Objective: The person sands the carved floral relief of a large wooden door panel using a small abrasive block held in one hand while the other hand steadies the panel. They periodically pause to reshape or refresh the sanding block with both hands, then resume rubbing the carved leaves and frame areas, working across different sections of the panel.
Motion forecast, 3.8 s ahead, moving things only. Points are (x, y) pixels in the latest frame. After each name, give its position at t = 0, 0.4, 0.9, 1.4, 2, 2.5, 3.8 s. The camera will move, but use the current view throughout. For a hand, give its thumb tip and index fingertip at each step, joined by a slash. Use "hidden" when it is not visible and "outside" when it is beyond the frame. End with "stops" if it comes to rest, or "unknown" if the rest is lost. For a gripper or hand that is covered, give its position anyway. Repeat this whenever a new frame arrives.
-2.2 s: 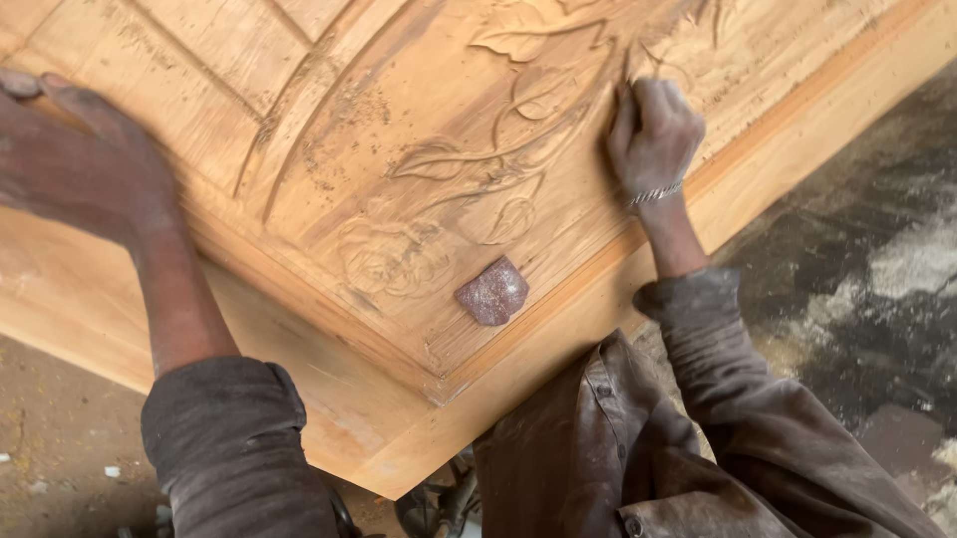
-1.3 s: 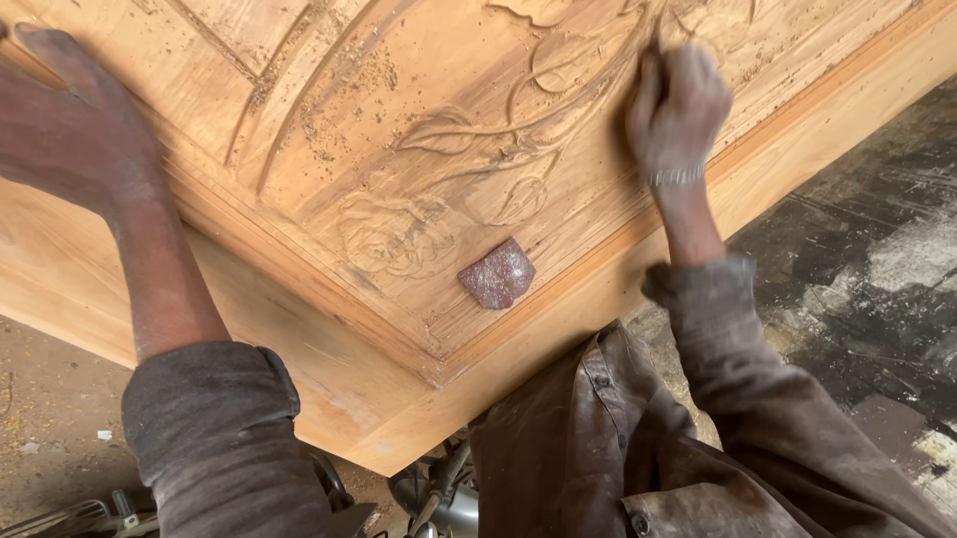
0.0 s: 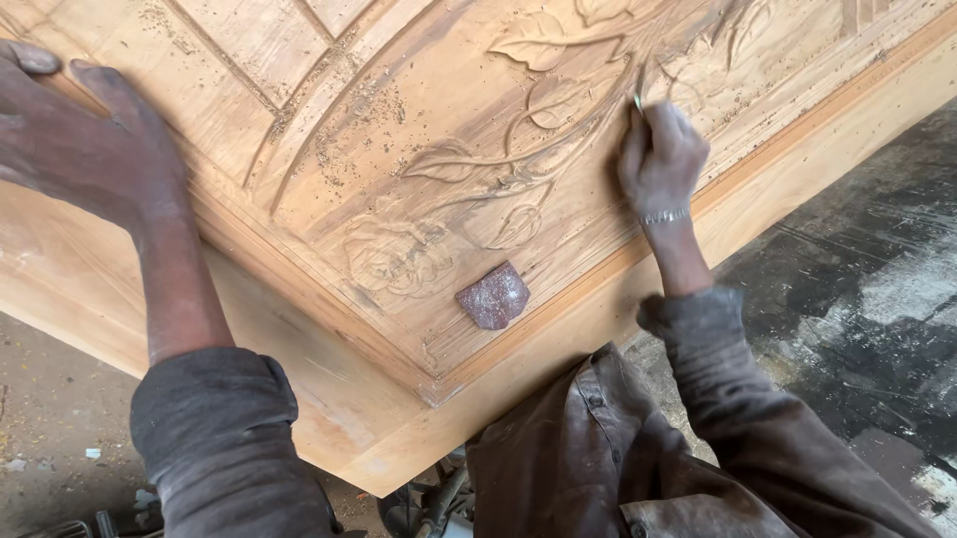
folded maroon sandpaper with green backing: (639, 108) (620, 119) (627, 95) (582, 152) (625, 109) (611, 117) (607, 131)
left hand: (86, 95)/(50, 91) (78, 88)/(51, 91) (70, 79)/(56, 83) (58, 84)/(39, 84) (61, 87)/(37, 81) (66, 87)/(33, 85) (78, 84)/(44, 89)
right hand: (638, 85)/(642, 114) (629, 103)/(632, 125) (627, 92)/(631, 125) (592, 142)/(595, 163) (621, 108)/(639, 89) (619, 97)/(599, 105) (603, 125)/(600, 127)

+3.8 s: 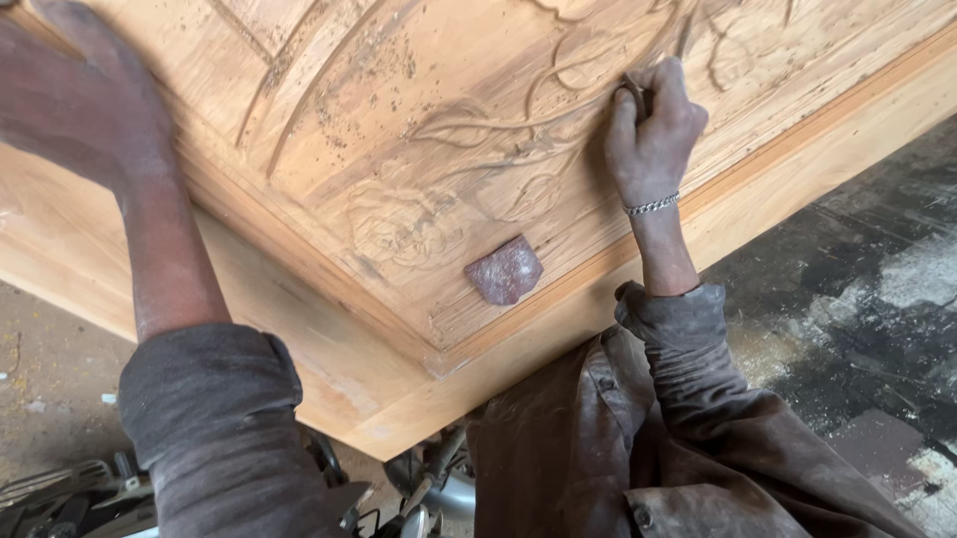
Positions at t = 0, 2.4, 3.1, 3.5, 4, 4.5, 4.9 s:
folded maroon sandpaper with green backing: (636, 93) (625, 140) (730, 46) (719, 47) (711, 49) (726, 47) (725, 31)
right hand: (631, 85)/(629, 89) (636, 147)/(629, 129) (737, 51)/(746, 41) (721, 43)/(721, 33) (720, 51)/(724, 29) (720, 36)/(721, 20) (726, 37)/(736, 17)

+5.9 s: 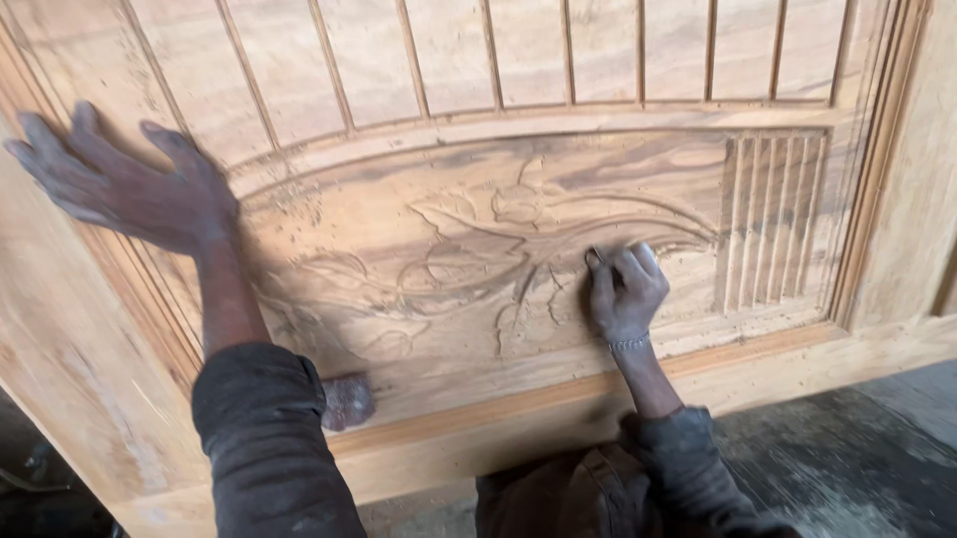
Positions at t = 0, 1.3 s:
folded maroon sandpaper with green backing: (594, 256) (610, 279)
left hand: (144, 136)/(93, 113) (141, 119)/(140, 146)

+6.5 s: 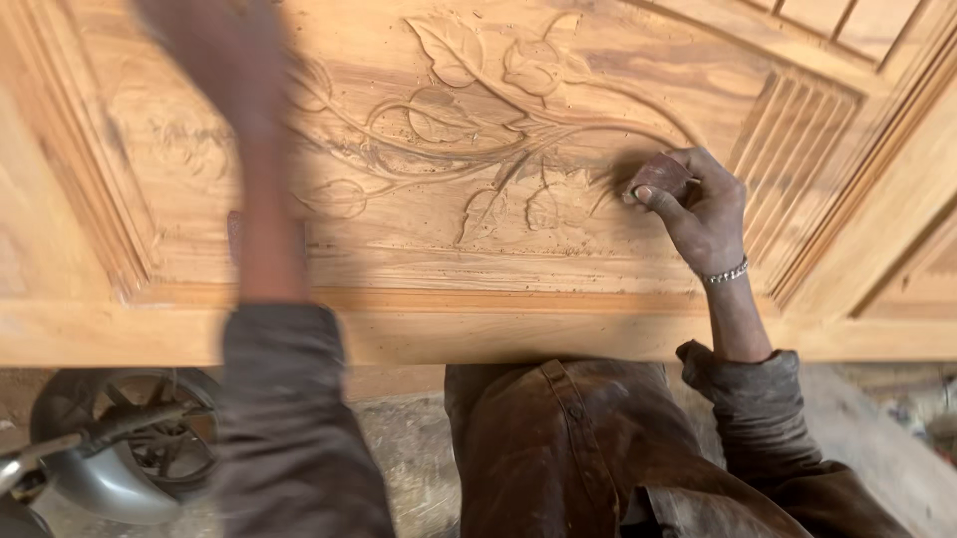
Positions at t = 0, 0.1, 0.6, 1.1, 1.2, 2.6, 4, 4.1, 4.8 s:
folded maroon sandpaper with green backing: (658, 178) (644, 163) (593, 140) (614, 141) (643, 199) (685, 327) (641, 362) (637, 355) (663, 310)
left hand: (257, 1)/outside (289, 24)/outside (376, 87)/(327, 71) unknown
right hand: (639, 186)/(644, 170) (635, 171)/(643, 157) (592, 157)/(608, 146) (605, 150)/(598, 156) (654, 205)/(645, 232) (690, 320)/(696, 281) (661, 360)/(653, 349) (657, 373)/(653, 351) (681, 332)/(676, 278)

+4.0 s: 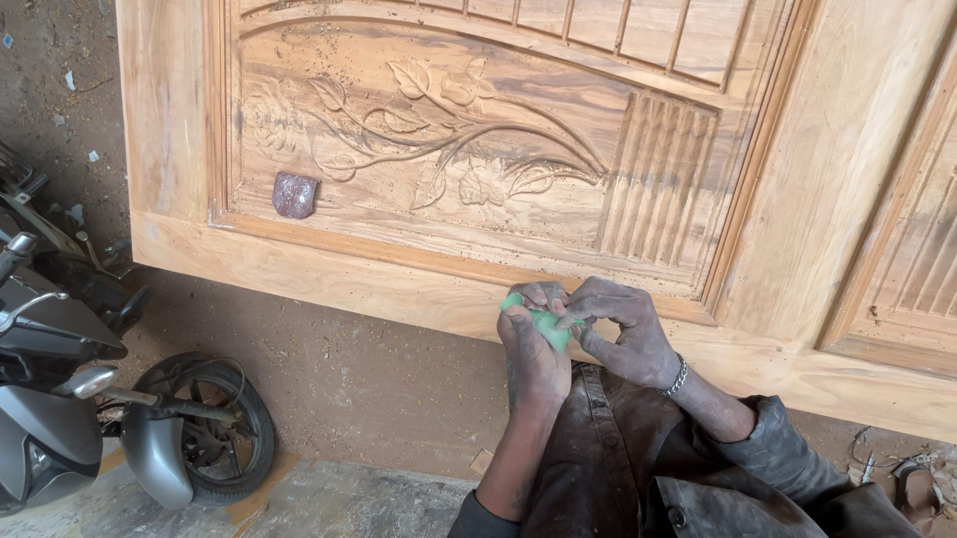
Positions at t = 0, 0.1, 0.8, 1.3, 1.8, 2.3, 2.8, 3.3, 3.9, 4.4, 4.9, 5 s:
folded maroon sandpaper with green backing: (541, 320) (536, 311) (569, 281) (587, 280) (570, 259) (537, 182) (554, 187) (554, 178) (548, 183) (549, 196) (543, 174) (542, 176)
left hand: (509, 317)/(540, 302) (523, 306)/(537, 298) (563, 279)/(560, 258) (563, 266)/(563, 261) (553, 258)/(551, 251) (291, 186)/(286, 176) (308, 193)/(298, 187) (309, 192)/(295, 182) (305, 192)/(289, 182) (303, 196)/(288, 189) stops
right hand: (571, 334)/(557, 314) (564, 342)/(555, 314) (585, 302)/(581, 254) (586, 271)/(587, 284) (564, 264)/(564, 267) (535, 183)/(540, 181) (553, 177)/(551, 179) (555, 172)/(552, 173) (550, 176)/(550, 179) (550, 189)/(547, 189) (545, 171)/(545, 170) (539, 170)/(540, 169)

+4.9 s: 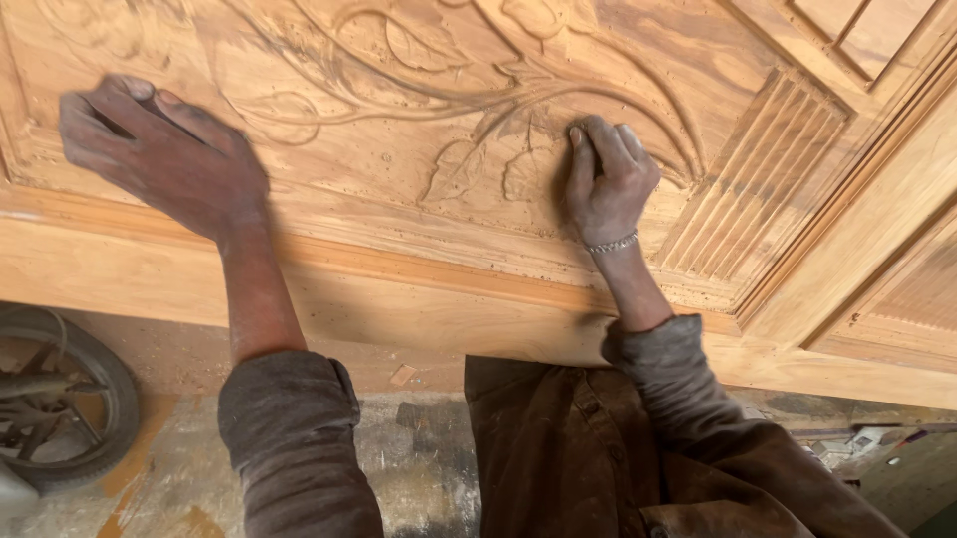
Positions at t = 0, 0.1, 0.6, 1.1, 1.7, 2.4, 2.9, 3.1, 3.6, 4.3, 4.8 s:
folded maroon sandpaper with green backing: (579, 131) (579, 136) (577, 129) hidden hidden hidden hidden (605, 128) (620, 126) hidden hidden
left hand: (160, 113)/(109, 89) (163, 115)/(105, 93) (168, 115)/(119, 98) (163, 118)/(112, 97) (160, 127)/(93, 103) (171, 116)/(114, 95) (170, 113)/(108, 97) (174, 107)/(123, 100) (184, 110)/(122, 102) (181, 98)/(102, 87) (181, 98)/(107, 90)
right hand: (583, 128)/(583, 126) (577, 126)/(576, 123) (564, 138)/(557, 129) (583, 150)/(576, 133) (623, 152)/(616, 138) (595, 131)/(596, 125) (603, 123)/(598, 120) (614, 139)/(608, 130) (586, 135)/(582, 116) (622, 155)/(604, 136) (615, 144)/(606, 134)

